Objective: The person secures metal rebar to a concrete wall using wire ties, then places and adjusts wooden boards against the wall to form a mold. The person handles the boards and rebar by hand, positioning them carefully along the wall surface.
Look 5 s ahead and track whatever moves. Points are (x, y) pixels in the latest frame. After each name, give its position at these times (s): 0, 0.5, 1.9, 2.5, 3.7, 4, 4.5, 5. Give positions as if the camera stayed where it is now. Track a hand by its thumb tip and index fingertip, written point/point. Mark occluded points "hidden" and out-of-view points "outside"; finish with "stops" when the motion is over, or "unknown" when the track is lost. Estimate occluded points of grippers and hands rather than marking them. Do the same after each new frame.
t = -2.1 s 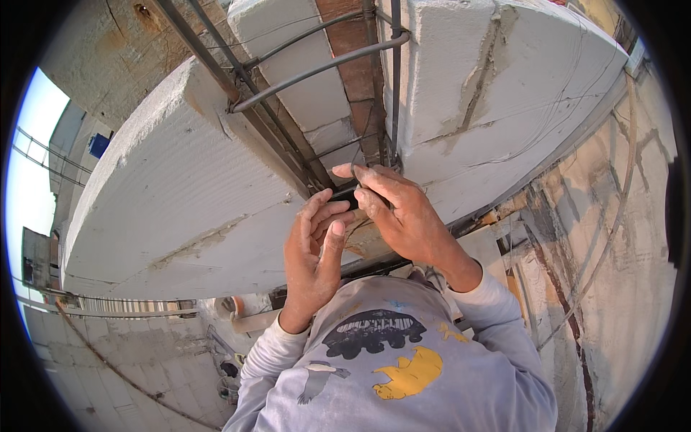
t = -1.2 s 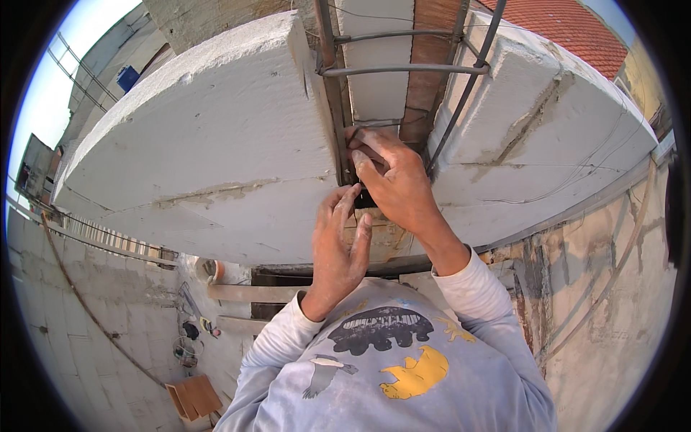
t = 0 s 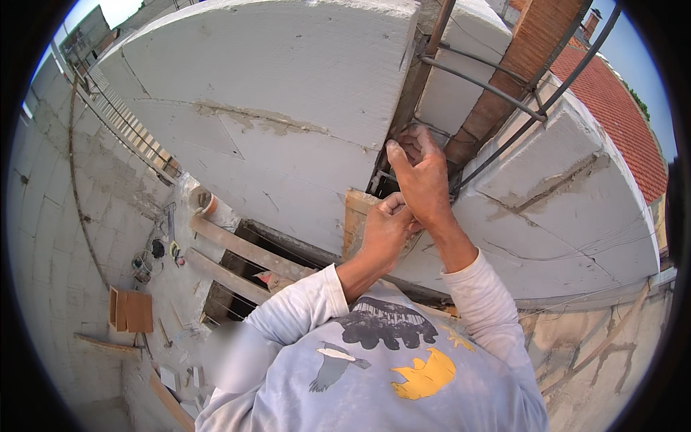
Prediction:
thin metal tie wire: (395, 178) (394, 180) (386, 159) (384, 165) (401, 148) (397, 149) (403, 143) (398, 151)
left hand: (417, 202)/(420, 204) (419, 192)/(423, 185) (386, 174)/(377, 162) (398, 187)/(379, 162) (382, 146)/(381, 138) (372, 146)/(381, 135) (384, 147)/(382, 136) (389, 146)/(382, 136)
right hand: (390, 146)/(395, 139) (392, 143)/(394, 137) (389, 136)/(389, 141) (389, 137)/(392, 143) (395, 161)/(395, 145) (401, 171)/(398, 167) (398, 157)/(395, 148) (387, 163)/(386, 153)

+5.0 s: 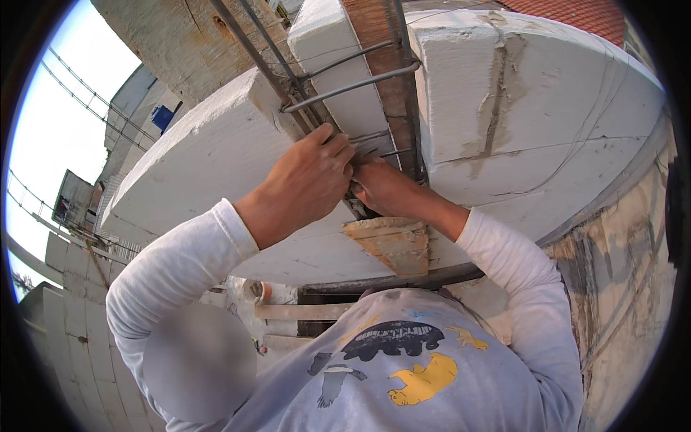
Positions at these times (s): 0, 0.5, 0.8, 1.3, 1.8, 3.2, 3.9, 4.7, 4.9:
thin metal tie wire: (354, 173) (356, 168) (356, 171) (352, 167) (359, 170) (349, 188) (338, 186) stops
left hand: (337, 178)/(329, 173) (338, 178)/(329, 173) (340, 178)/(332, 172) (339, 196)/(340, 188) (341, 203)/(335, 198) (332, 228)/(334, 220) (317, 230)/(328, 220) (332, 225)/(335, 226) (333, 227)/(341, 225)
right hand: (357, 186)/(352, 178) (356, 172)/(355, 164) (351, 175)/(348, 171) (351, 175)/(341, 172) (348, 174)/(346, 168) (361, 186)/(349, 160) (441, 218)/(437, 212) (443, 207)/(437, 212) (437, 198)/(430, 198)

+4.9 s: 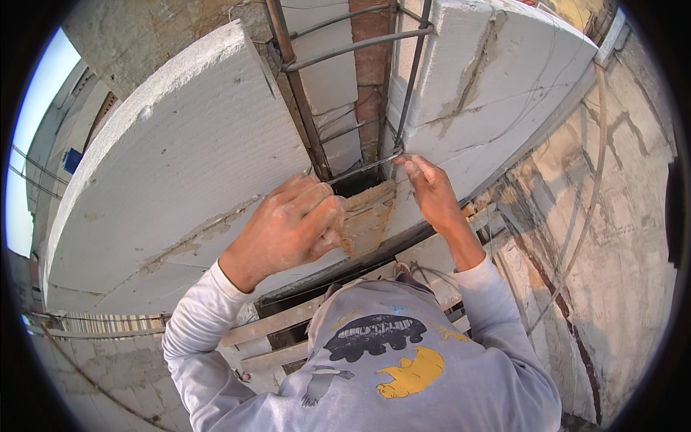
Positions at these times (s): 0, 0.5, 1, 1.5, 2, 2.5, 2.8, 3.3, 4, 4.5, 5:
thin metal tie wire: (310, 173) (307, 175) (305, 181) (305, 214) (306, 220) (305, 220) (304, 221) (301, 222) (297, 222) stops
left hand: (323, 217)/(338, 211) (336, 226)/(347, 214) (338, 229)/(344, 217) (393, 174)/(389, 153) (395, 162)/(384, 155) (395, 161)/(386, 156) (394, 162)/(386, 159) (394, 162)/(387, 159) (394, 161)/(385, 156) (395, 160)/(386, 155) (400, 160)/(385, 156)
right hand: (408, 164)/(397, 167) (410, 163)/(400, 168) (406, 170)/(397, 173) (407, 177)/(403, 177) (413, 186)/(406, 181) (408, 186)/(404, 184) (399, 187)/(398, 183) (397, 188)/(395, 182) (391, 192)/(389, 189) (386, 197)/(383, 179) (377, 199)/(376, 185)

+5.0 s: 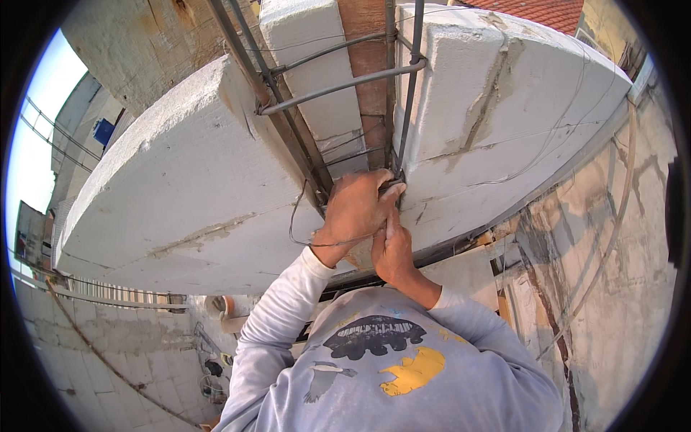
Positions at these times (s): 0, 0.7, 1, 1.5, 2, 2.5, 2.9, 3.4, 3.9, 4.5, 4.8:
thin metal tie wire: (292, 235) (294, 234) (290, 234) (295, 238) (299, 244) (292, 249) (291, 246) (281, 231) (273, 236) (295, 224) (299, 228)
left hand: (403, 189)/(389, 182) (404, 187)/(390, 185) (395, 194)/(386, 176) (381, 248)/(381, 239) (395, 260)/(402, 250) (405, 222)/(392, 201) (408, 219)/(408, 200) (365, 172)/(367, 160) (370, 177)/(364, 177) (397, 189)/(389, 187) (400, 198)/(393, 192)
right hand: (378, 224)/(378, 210) (376, 225)/(374, 205) (355, 227)/(359, 206) (364, 206)/(360, 194) (360, 179)/(349, 178) (365, 169)/(338, 170) (365, 167)/(333, 179) (334, 202)/(327, 188) (352, 187)/(343, 179) unknown

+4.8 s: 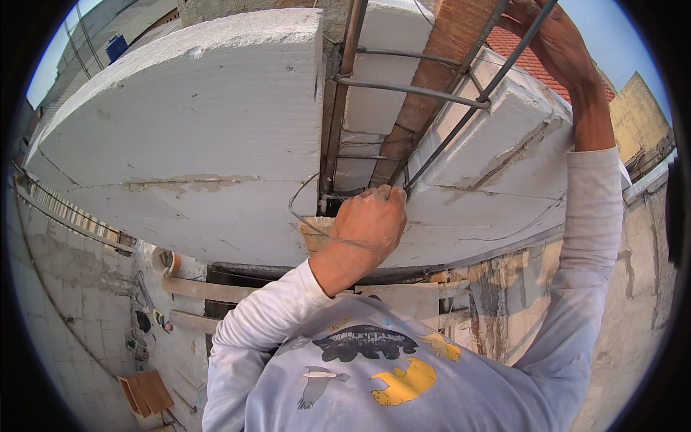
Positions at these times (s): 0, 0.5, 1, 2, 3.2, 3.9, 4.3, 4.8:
left hand: (398, 212)/(392, 205) (395, 214)/(390, 210) (385, 199)/(383, 200) (377, 191)/(379, 185) (381, 201)/(374, 201) (375, 225)/(369, 221) (374, 214)/(370, 215) (369, 228)/(365, 225)
right hand: outside outside outside outside outside outside (481, 3)/outside (471, 206)/(450, 211)

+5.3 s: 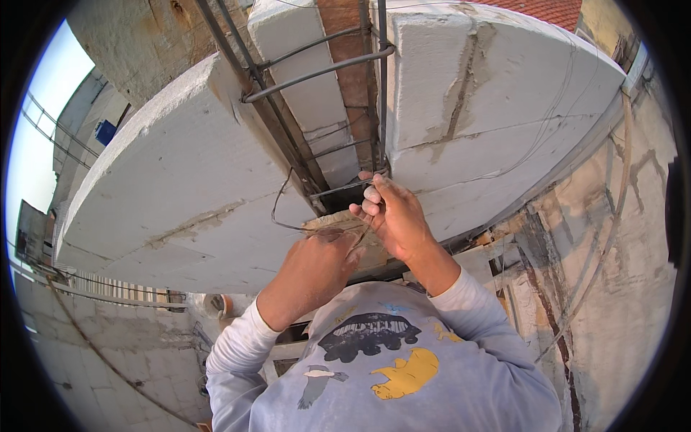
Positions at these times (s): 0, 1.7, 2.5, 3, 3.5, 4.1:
thin metal tie wire: (274, 220) (283, 207) (279, 213) (283, 212) (291, 215) (296, 211)
right hand: (377, 174)/(360, 175) (375, 192)/(368, 204) (374, 192)/(366, 204) (374, 187)/(364, 200) (378, 192)/(366, 204) (368, 184)/(353, 193)

